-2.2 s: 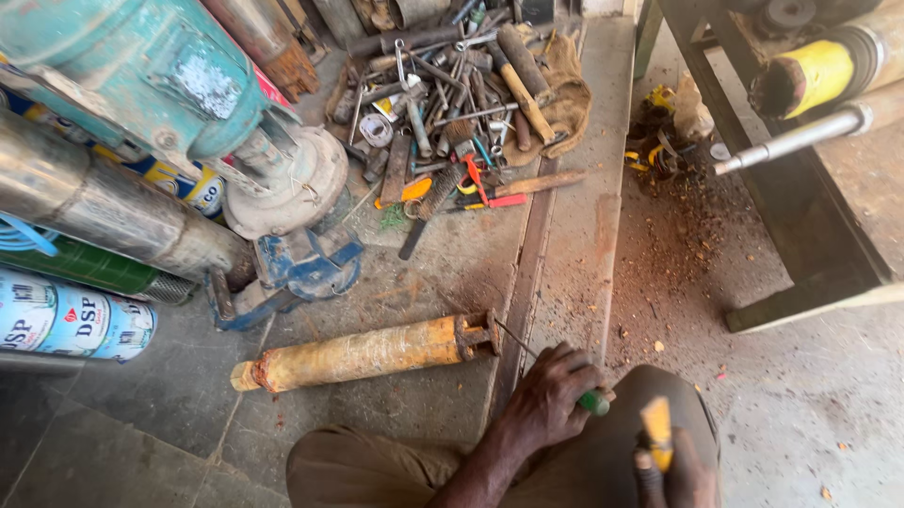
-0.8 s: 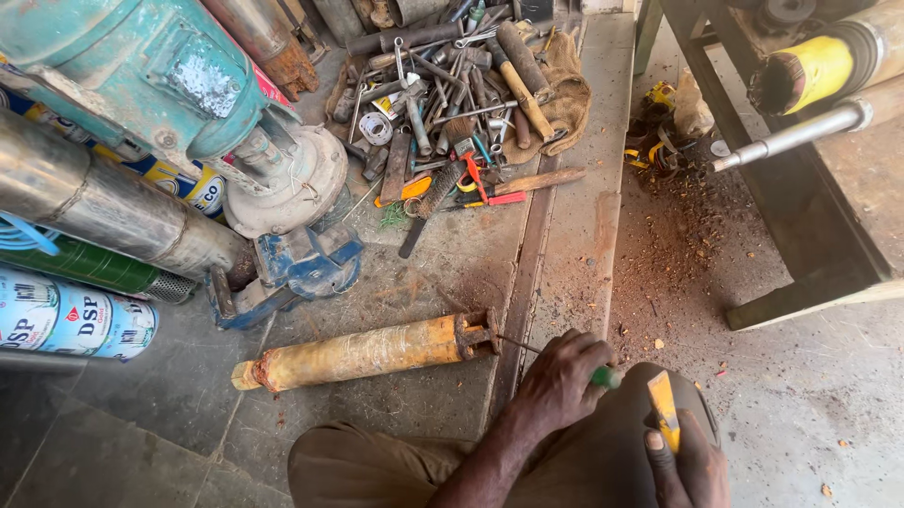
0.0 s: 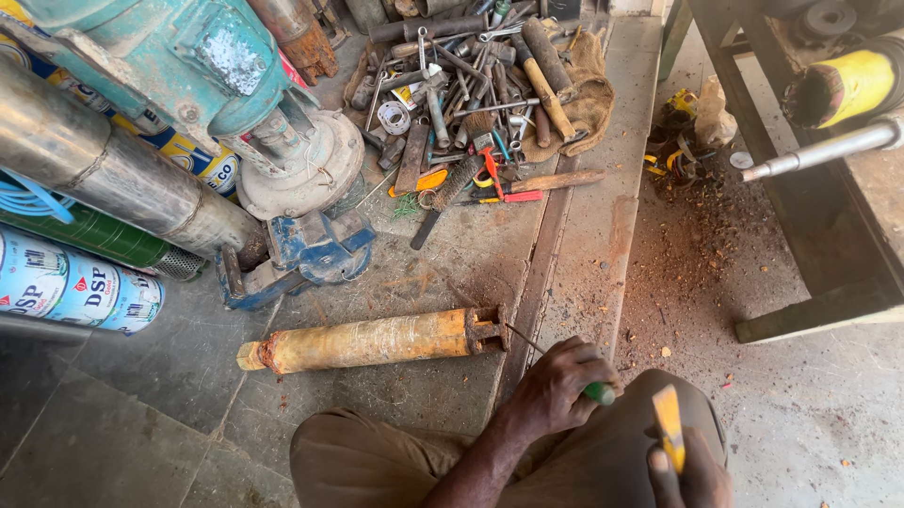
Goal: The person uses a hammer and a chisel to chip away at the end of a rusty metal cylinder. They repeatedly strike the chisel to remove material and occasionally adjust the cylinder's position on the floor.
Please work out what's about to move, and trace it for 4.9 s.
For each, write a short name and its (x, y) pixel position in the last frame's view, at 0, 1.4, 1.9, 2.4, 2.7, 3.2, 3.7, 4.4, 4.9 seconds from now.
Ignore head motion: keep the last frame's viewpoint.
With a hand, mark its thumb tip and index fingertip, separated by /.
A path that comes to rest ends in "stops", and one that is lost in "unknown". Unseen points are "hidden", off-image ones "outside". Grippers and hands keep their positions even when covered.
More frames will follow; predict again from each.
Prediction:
green-handled screwdriver: (562, 367) (572, 381) (561, 381) (546, 392) (542, 390) (541, 392) (538, 394) (536, 394) (537, 386)
yellow flat chisel: (671, 429) (736, 487) (677, 467) (649, 457) (609, 491) (580, 473) (574, 465) (587, 472) (599, 478)
left hand: (618, 391)/(609, 389) (635, 407)/(638, 393) (612, 406)/(625, 398) (610, 432)/(563, 428) (584, 415)/(552, 429) (588, 443)/(568, 446) (577, 445)/(560, 442) (576, 425)/(552, 434) (582, 416)/(561, 423)
right hand: (661, 454)/(663, 440) (693, 476)/(690, 461) (658, 477)/(654, 468) (639, 473)/(639, 455) (601, 481)/(609, 456) (584, 473)/(593, 453) (585, 484)/(595, 471) (602, 475)/(616, 470) (588, 469)/(604, 433)

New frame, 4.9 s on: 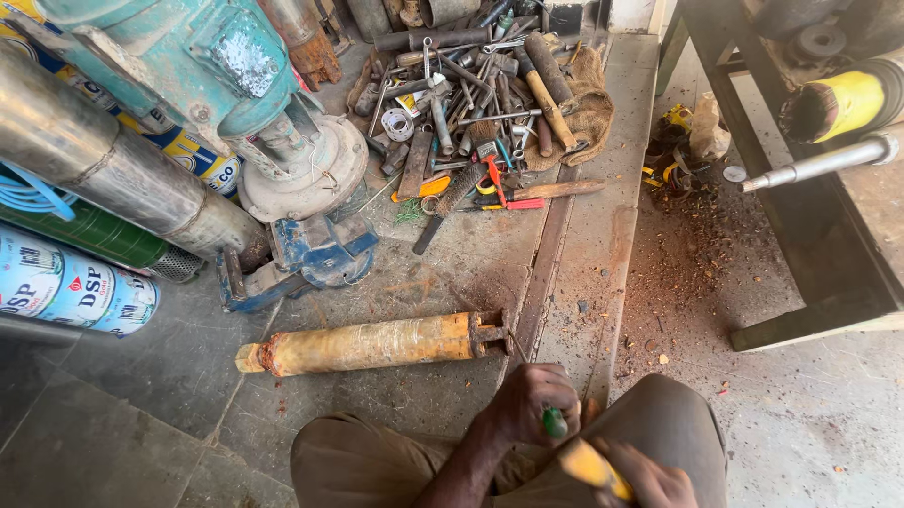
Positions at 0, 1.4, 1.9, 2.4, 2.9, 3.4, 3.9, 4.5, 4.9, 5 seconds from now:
green-handled screwdriver: (537, 384) (517, 314) (511, 306) (508, 294) (508, 317) (510, 321) (534, 318) (543, 320) (534, 304) (533, 300)
yellow flat chisel: (599, 471) (549, 300) (550, 297) (563, 263) (542, 291) (544, 312) (576, 312) (581, 318) (602, 278) (578, 296)
left hand: (580, 413)/(560, 420) (547, 318)/(531, 318) (554, 308)/(545, 308) (544, 285)/(526, 300) (538, 309)/(539, 304) (542, 306)/(535, 308) (572, 311)/(562, 317) (581, 317)/(565, 317) (568, 298)/(554, 306) (568, 300)/(559, 307)
right hand: (588, 463)/(603, 428) (581, 327)/(546, 292) (586, 320)/(549, 274) (572, 297)/(548, 259) (576, 324)/(539, 290) (584, 347)/(542, 309) (606, 339)/(580, 312) (607, 347)/(581, 312) (614, 320)/(597, 283) (602, 316)/(586, 285)

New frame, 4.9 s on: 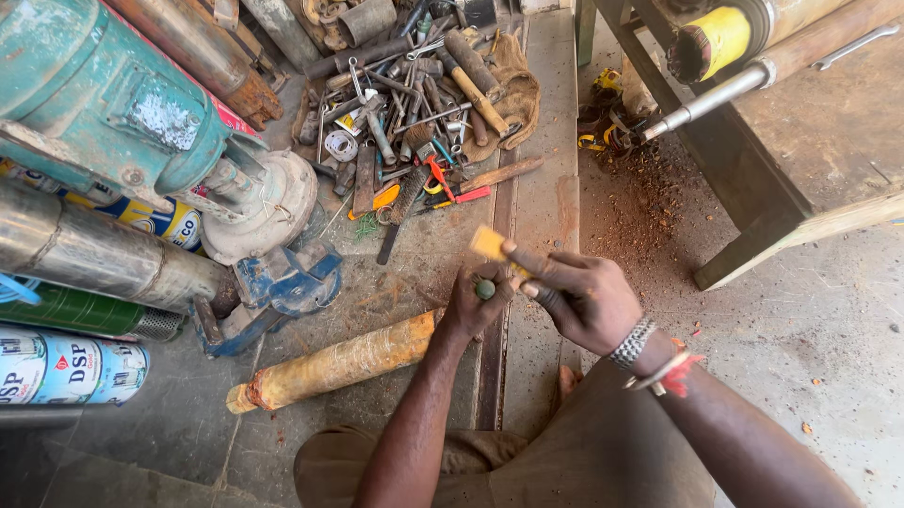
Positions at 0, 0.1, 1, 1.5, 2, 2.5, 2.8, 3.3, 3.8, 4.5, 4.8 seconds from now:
green-handled screwdriver: (483, 294) (481, 290) (475, 299) (470, 296) (470, 299) (465, 294) (467, 293) (469, 297) (473, 298) stops
yellow flat chisel: (508, 258) (495, 279) (491, 287) (475, 285) (477, 288) (478, 270) (476, 274) (492, 261) (484, 290) (491, 277) (488, 281)
left hand: (513, 281)/(503, 292) (512, 284)/(506, 292) (508, 290)/(498, 297) (499, 285)/(494, 291) (501, 289)/(488, 298) (491, 286)/(494, 285) (494, 288)/(491, 290) (500, 282)/(491, 296) (501, 287)/(492, 294) stops
right hand: (528, 295)/(503, 264) (520, 294)/(500, 267) (523, 306)/(484, 280) (512, 310)/(479, 282) (508, 305)/(482, 286) (502, 302)/(480, 268) (508, 299)/(481, 268) (514, 302)/(498, 285) (512, 312)/(497, 293) (517, 307)/(494, 275) (511, 310)/(489, 281)

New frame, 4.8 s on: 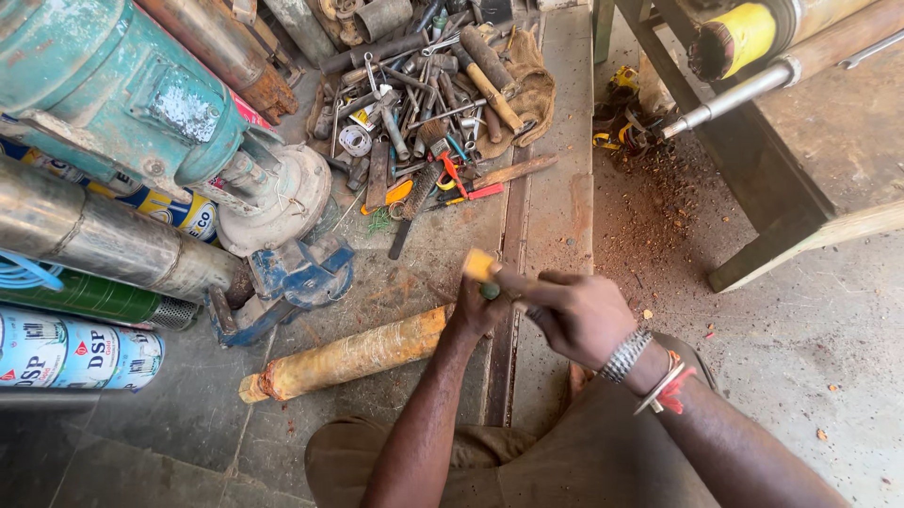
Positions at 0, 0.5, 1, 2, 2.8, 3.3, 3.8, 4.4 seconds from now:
green-handled screwdriver: (489, 294) (489, 299) (488, 290) (488, 289) (478, 282) (579, 270) (574, 300) (555, 293)
yellow flat chisel: (501, 277) (510, 286) (512, 277) (512, 278) (545, 263) (575, 316) (577, 321) (564, 320)
left hand: (517, 284)/(515, 285) (518, 284)/(512, 291) (519, 282)/(512, 288) (521, 282)/(514, 288) (512, 264)/(503, 287) (499, 304)/(463, 264) (468, 347)/(464, 299) (464, 346)/(469, 300)
right hand: (524, 306)/(502, 276) (532, 307)/(505, 278) (539, 309)/(516, 281) (542, 305)/(526, 284) (544, 289)/(548, 264) (562, 322)/(567, 302) (571, 317)/(570, 318) (554, 321)/(554, 318)

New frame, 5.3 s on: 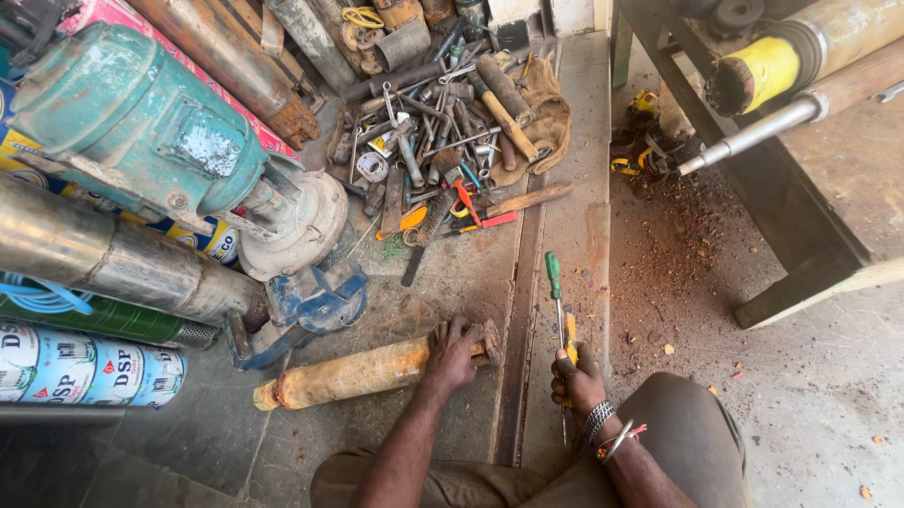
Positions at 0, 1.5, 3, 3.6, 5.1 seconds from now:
rusty metal cylinder: (377, 370) (375, 377) (378, 370) (378, 372) (354, 385)
green-handled screwdriver: (559, 322) (557, 326) (559, 324) (557, 324) (473, 320)
yellow flat chisel: (571, 350) (567, 351) (570, 350) (568, 351) (567, 319)
left hand: (467, 370)/(478, 327) (470, 396)/(479, 342) (474, 376)/(476, 322) (477, 385)/(475, 317) (499, 313)/(491, 326)
right hand: (560, 355)/(564, 345) (555, 356)/(560, 353) (558, 356)/(562, 353) (557, 355)/(560, 353) (561, 348)/(565, 307)

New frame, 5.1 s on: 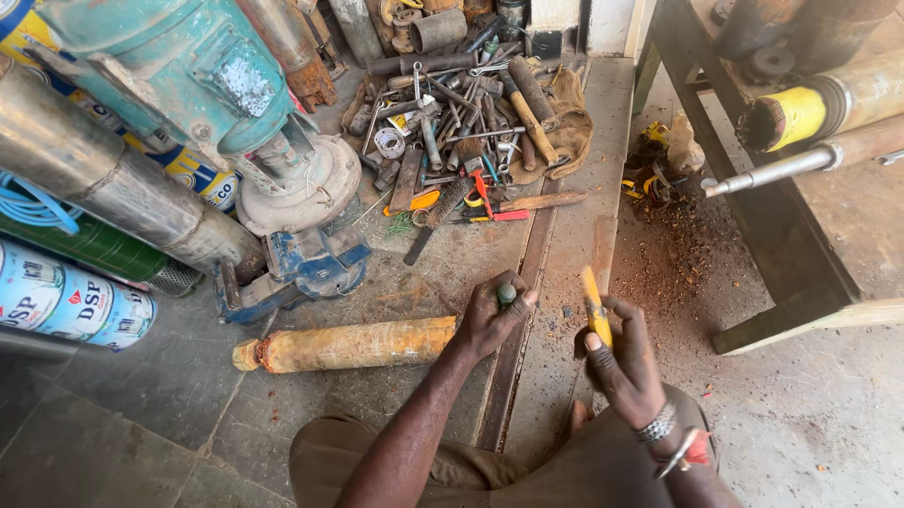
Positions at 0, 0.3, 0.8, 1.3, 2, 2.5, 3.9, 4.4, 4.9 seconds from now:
green-handled screwdriver: (504, 298) (507, 298) (503, 301) (503, 308) (506, 306) (506, 305) (502, 320) stops
yellow flat chisel: (597, 310) (562, 308) (517, 283) (512, 294) (522, 296) (523, 298) (522, 308) (538, 300) (543, 315)
left hand: (533, 294)/(520, 307) (532, 297)/(529, 299) (527, 301)/(526, 304) (531, 306)/(528, 307) (530, 303)/(527, 309) (532, 306)/(526, 306) (537, 315)/(529, 317) (536, 319)/(532, 311) (534, 322)/(529, 316)
right hand: (588, 336)/(595, 299) (571, 337)/(567, 291) (544, 313)/(512, 284) (542, 325)/(508, 293) (546, 325)/(518, 295) (550, 323)/(522, 292) (547, 334)/(520, 300) (560, 335)/(533, 299) (556, 342)/(538, 308)

